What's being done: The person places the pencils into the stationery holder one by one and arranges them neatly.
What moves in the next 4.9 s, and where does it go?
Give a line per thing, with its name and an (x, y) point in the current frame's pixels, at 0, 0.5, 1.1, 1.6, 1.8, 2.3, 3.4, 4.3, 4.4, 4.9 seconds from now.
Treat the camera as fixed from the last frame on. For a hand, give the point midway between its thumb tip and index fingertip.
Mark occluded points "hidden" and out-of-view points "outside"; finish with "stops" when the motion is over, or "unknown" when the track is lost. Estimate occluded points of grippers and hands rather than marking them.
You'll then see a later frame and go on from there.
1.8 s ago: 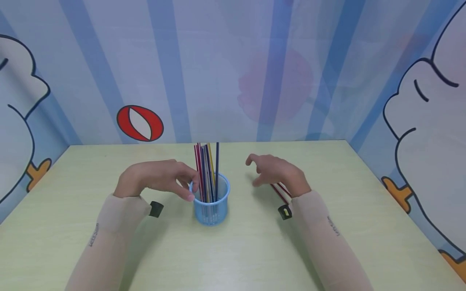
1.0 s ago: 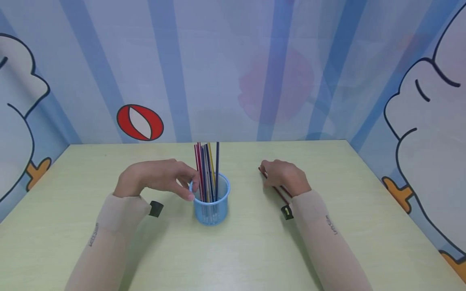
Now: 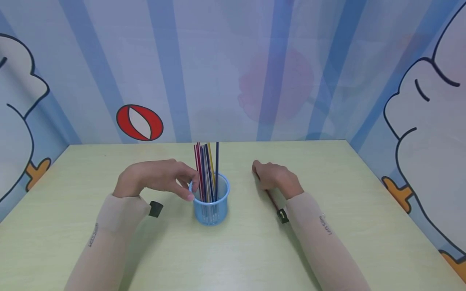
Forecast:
red pencil: (270, 195) (270, 194) (266, 191) (257, 189) (253, 184) (249, 175) (244, 157) (237, 149) (236, 150) (232, 157)
right hand: (256, 176) (253, 177) (251, 169) (242, 161) (241, 156) (243, 147) (250, 129) (249, 121) (248, 122) (241, 128)

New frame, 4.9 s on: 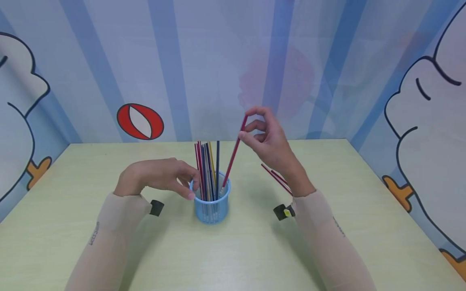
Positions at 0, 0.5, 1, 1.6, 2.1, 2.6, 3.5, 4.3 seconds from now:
red pencil: (233, 156) (229, 167) (226, 172) (224, 175) (219, 174) stops
right hand: (242, 127) (234, 139) (228, 147) (228, 150) (235, 147) (242, 151) (253, 159) (263, 168)

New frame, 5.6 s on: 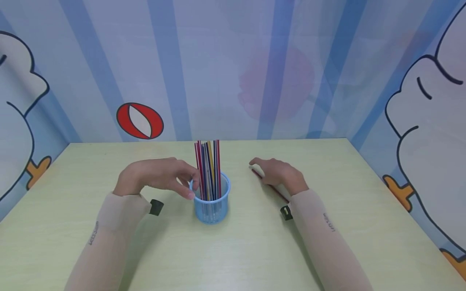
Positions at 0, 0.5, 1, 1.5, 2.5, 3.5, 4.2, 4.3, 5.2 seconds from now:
red pencil: (272, 187) (272, 189) (270, 186) (266, 182) (259, 175) (248, 160) (246, 150) (245, 149) (230, 167)
right hand: (256, 168) (254, 172) (252, 167) (249, 160) (247, 148) (246, 131) (253, 122) (255, 121) (234, 143)

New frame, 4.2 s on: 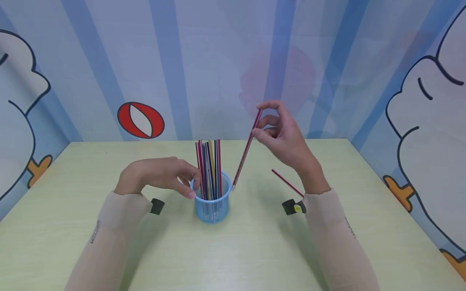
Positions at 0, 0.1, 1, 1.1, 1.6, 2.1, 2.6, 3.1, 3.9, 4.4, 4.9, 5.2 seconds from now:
red pencil: (247, 150) (246, 149) (230, 167) (230, 169) (225, 173) stops
right hand: (254, 122) (256, 121) (234, 142) (232, 144) (224, 151) (224, 151) (227, 151) (233, 154) (250, 155) (257, 158) (261, 166) (264, 168)

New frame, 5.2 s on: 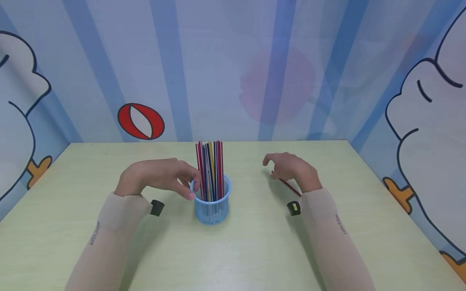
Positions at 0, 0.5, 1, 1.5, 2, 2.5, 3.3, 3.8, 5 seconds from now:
red pencil: (292, 188) (292, 188) (292, 188) (289, 190) (278, 191) (272, 185) (260, 171) (256, 164) (249, 150)
right hand: (264, 169) (266, 172) (270, 171) (270, 171) (259, 169) (256, 159) (256, 142) (256, 136) (260, 124)

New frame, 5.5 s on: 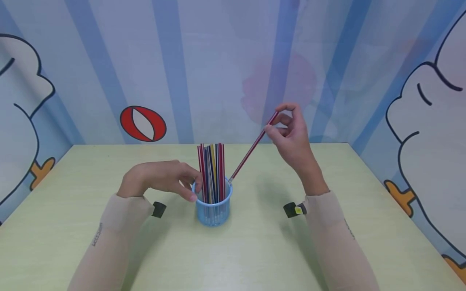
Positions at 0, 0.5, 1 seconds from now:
red pencil: (254, 145) (240, 157) (226, 175)
right hand: (268, 121) (251, 130) (228, 147)

